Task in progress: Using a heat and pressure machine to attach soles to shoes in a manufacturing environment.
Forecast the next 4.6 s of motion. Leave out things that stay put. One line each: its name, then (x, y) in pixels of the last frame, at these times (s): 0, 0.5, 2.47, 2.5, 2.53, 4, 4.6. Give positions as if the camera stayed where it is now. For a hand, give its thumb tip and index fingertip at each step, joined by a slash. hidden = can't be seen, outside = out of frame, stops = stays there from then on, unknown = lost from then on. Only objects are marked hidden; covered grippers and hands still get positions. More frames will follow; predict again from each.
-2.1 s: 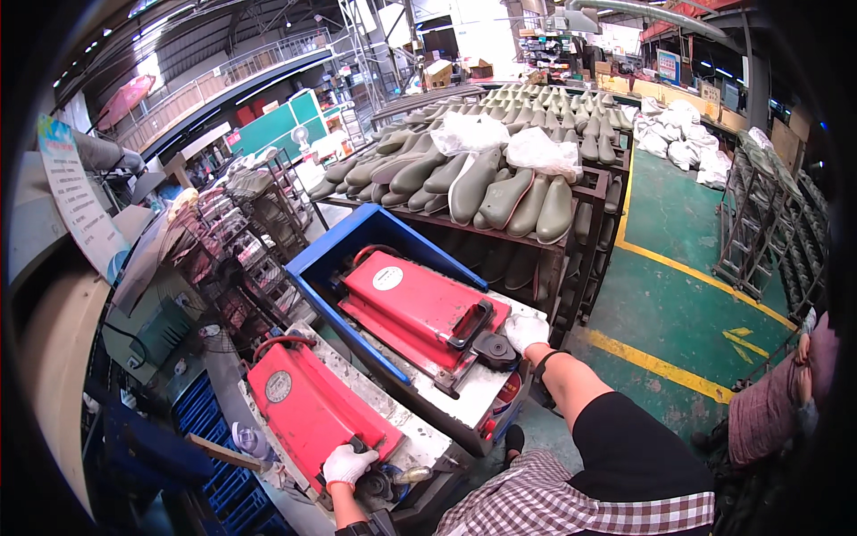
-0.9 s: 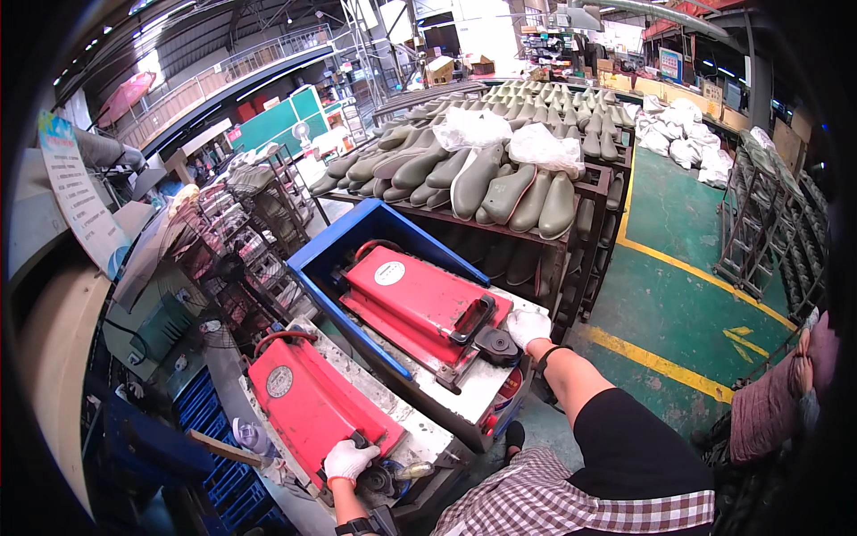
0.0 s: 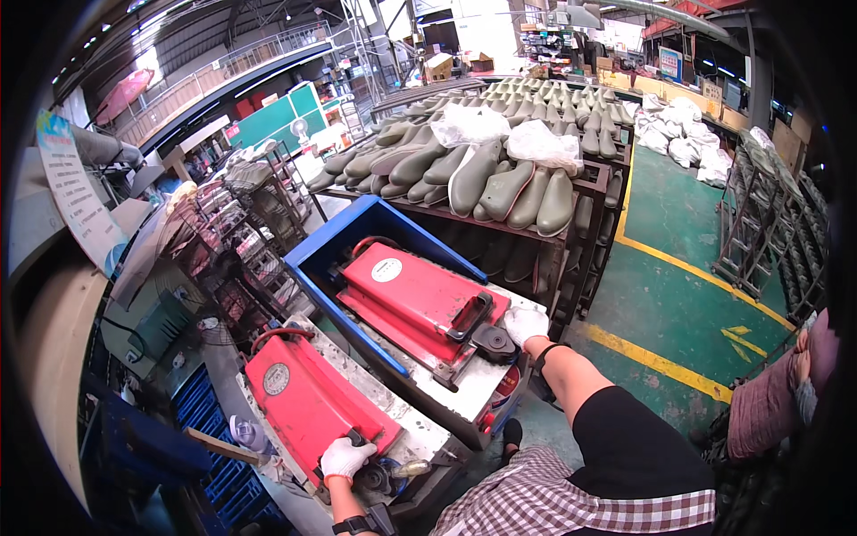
red press lid with grey oval label: (316, 402) (316, 402) (316, 402) (316, 402) (316, 402) (286, 407) (240, 392)
left hand: (374, 448)/(366, 454) (374, 447)/(365, 454) (376, 445)/(369, 451) (376, 445)/(369, 451) (377, 445)/(369, 451) (320, 418)/(308, 411) (283, 478)/(247, 466)
right hand: (509, 312)/(514, 319) (509, 313)/(513, 319) (508, 314)/(512, 314) (507, 315)/(511, 313) (509, 314)/(512, 310) (371, 476)/(378, 478) (326, 423)/(319, 391)

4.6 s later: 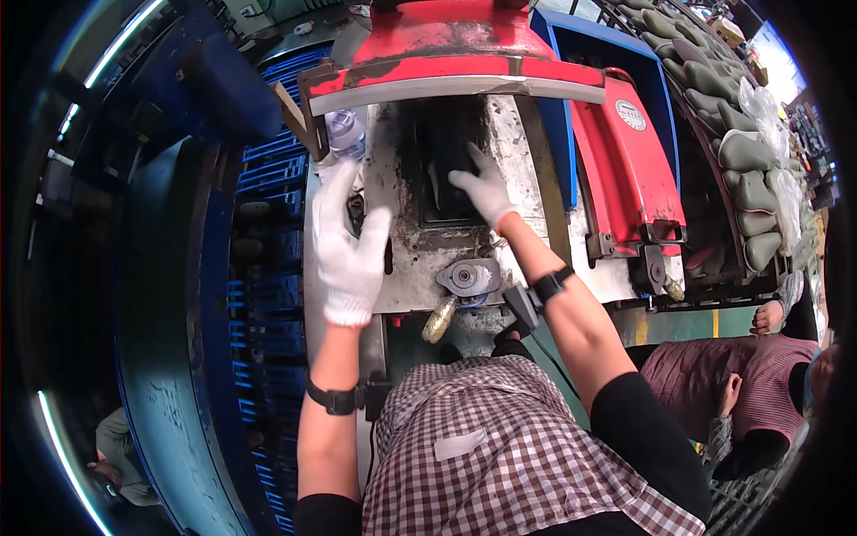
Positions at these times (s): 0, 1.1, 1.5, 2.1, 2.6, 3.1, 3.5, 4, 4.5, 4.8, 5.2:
red press lid with grey oval label: (449, 47) (449, 47) (449, 47) (449, 47) (449, 47) (449, 47) (449, 47) (449, 47) (449, 47) (449, 47) (451, 79)
black shoe on green last: (451, 161) (277, 311) (257, 308) (254, 291) stops
black shoe on green last: hidden hidden hidden (262, 432) (259, 434) (305, 344) (306, 341) (310, 345) (371, 249) (439, 167) (439, 165)
left hand: (387, 209)/(351, 161) (287, 321)/(287, 317) (266, 308)/(243, 320) (249, 426)/(261, 422) (255, 436)/(263, 430) (328, 373)/(330, 366) (292, 327)/(310, 339) (286, 334)/(299, 335) (368, 251)/(333, 228) (336, 127)/(289, 72) outside
right hand: (452, 176)/(471, 141) (450, 275)/(447, 256) (455, 276)/(449, 257) (456, 274)/(452, 259) (454, 274)/(451, 260) (416, 276)/(412, 260) (420, 276)/(417, 266) (414, 281)/(412, 273) (382, 284)/(392, 230) (427, 175)/(445, 142) (421, 174)/(442, 144)

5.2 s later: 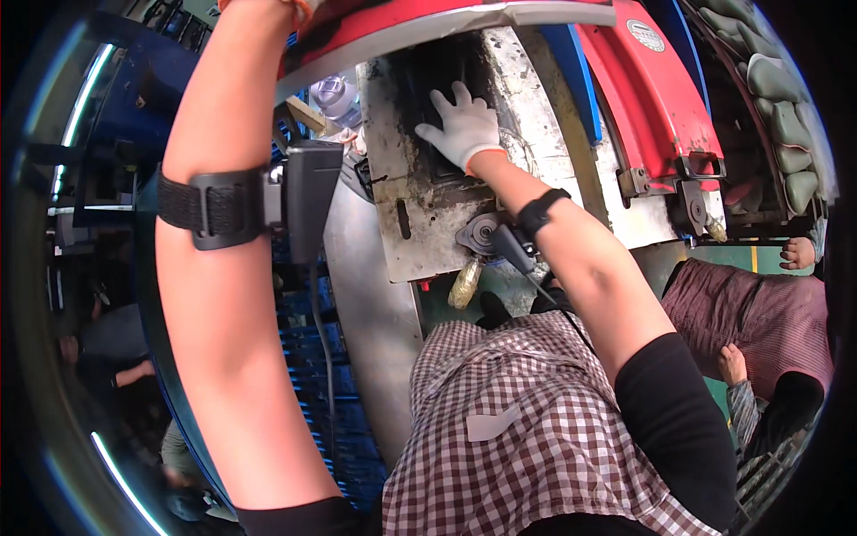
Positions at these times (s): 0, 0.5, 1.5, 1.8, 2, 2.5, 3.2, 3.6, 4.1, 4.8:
red press lid with grey oval label: (422, 20) (462, 84) (481, 91) (497, 87) stops
red press lid with white oval label: (649, 91) (649, 91) (649, 91) (649, 91) (650, 85) (678, 66) outside stops
metal latch lever with taped handle: (702, 217) (702, 217) (693, 209) (683, 215) (686, 222) (703, 228) stops
black shoe on green last: hidden hidden hidden hidden hidden hidden (690, 158) (683, 215) (672, 223) (672, 192)
left hand: outside (514, 165)/(483, 176) (493, 156)/(485, 151) (636, 199)/(642, 174) (670, 201)/(686, 173) (729, 137)/(745, 132) (617, 78)/(595, 78) (639, 118)/(647, 124) (604, 116)/(617, 126) (632, 164)/(636, 171)
right hand: (424, 128)/(441, 91) (514, 295)/(499, 286) (693, 212)/(691, 202) (699, 211)/(697, 214) (686, 238)/(688, 233) (667, 188)/(669, 168) (720, 177)/(697, 162) (706, 262)/(674, 242) (692, 263)/(674, 243) (692, 231)/(678, 194)

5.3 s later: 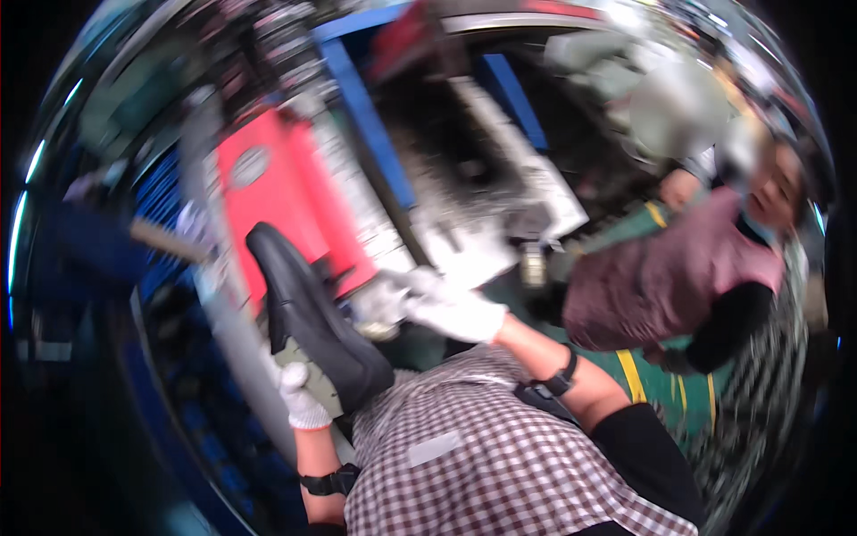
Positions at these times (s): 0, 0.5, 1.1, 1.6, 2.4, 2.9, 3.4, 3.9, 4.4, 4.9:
red press lid with white oval label: (462, 20) (462, 20) (462, 20) (462, 20) (462, 20) (462, 20) (399, 17) (472, 91) (438, 126) (438, 134)
metal latch lever with taped handle: (530, 241) (530, 241) (530, 241) (530, 241) (530, 241) (530, 241) (530, 241) (530, 241) (516, 264) (536, 245)
black shoe on green last: (319, 326) (258, 458) (203, 417) stops
black shoe on green last: hidden hidden (266, 522) (272, 517) (294, 337) (438, 148) (427, 139) hidden hidden hidden
left hand: (295, 363)/(296, 318) (262, 461)/(260, 453) (235, 455)/(228, 475) (253, 527)/(263, 525) (305, 410)/(290, 352) (308, 193)/(245, 139) outside (477, 126)/(482, 66) (469, 225)/(488, 206) (451, 259)/(462, 228)
right hand: (404, 313)/(384, 277) (395, 315)/(366, 296) (402, 311)/(376, 287) (408, 307)/(387, 281) (370, 371)/(328, 316) (447, 165)/(457, 125) (436, 165)/(443, 127) (540, 257)/(534, 257) (533, 283)/(516, 293) (569, 248)/(580, 234)

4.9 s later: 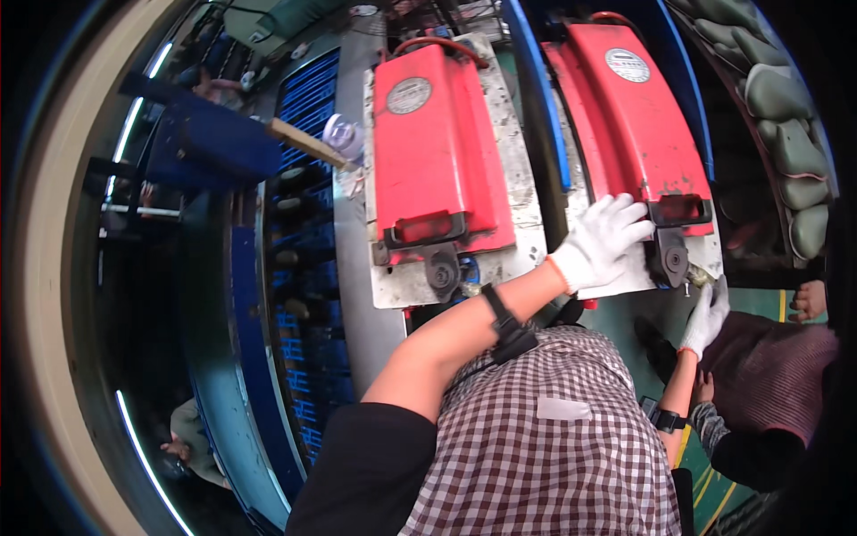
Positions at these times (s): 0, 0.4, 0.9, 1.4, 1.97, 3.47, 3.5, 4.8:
metal latch lever with taped handle and blue base: (455, 279) (455, 279) (455, 279) (455, 279) (455, 279) (455, 279) (455, 279) (483, 281)
metal latch lever with taped handle: (683, 268) (684, 250) (688, 241) (689, 241) (688, 245) (690, 253) stops
left hand: (620, 252)/(642, 227) (464, 244)/(453, 229) (488, 234)/(468, 225) (492, 237)/(476, 240) (492, 236)/(479, 239) (479, 241)/(474, 237) (479, 241)/(474, 237) (479, 232)/(458, 234)
right hand: (709, 285)/(721, 276) (709, 241)/(709, 239) (710, 230)/(712, 231) (710, 227)/(711, 230) (709, 228)/(711, 233) (645, 309)/(657, 296) (646, 309)/(658, 296) (485, 286)/(487, 277)

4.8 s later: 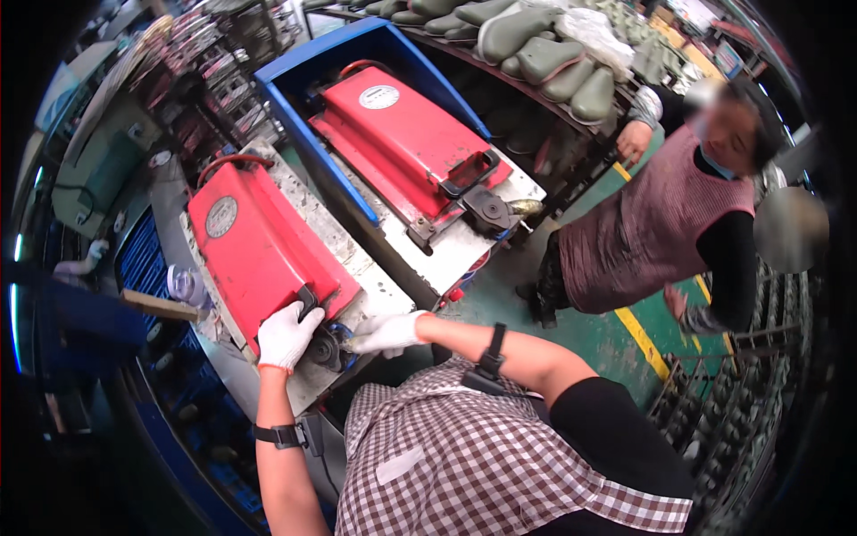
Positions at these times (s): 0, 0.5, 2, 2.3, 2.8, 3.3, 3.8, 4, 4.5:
red press lid with grey oval label: (264, 255) (265, 251) (177, 206) (174, 229) (174, 229) (174, 229) (174, 229) (174, 229) hidden
metal latch lever with taped handle and blue base: (341, 346) (338, 345) (305, 372) stops
black shoe on green last: hidden hidden (249, 263) (290, 279) (308, 325) (257, 382) (227, 430) (219, 454) (232, 465)
left hand: (320, 310)/(307, 322) (326, 303)/(313, 309) (184, 286)/(143, 264) (242, 360)/(237, 341) (288, 348)/(306, 311) (258, 385)/(267, 350) (247, 433)/(247, 407) (257, 449)/(256, 430) (240, 467)/(247, 468)
right hand: (354, 351)/(355, 343) (345, 351)/(355, 336) (272, 292)/(262, 251) (330, 256)/(314, 257) (357, 316)/(346, 293) (315, 342)/(301, 335) (297, 422)/(271, 385) (299, 404)/(269, 385) (322, 341)/(314, 334)

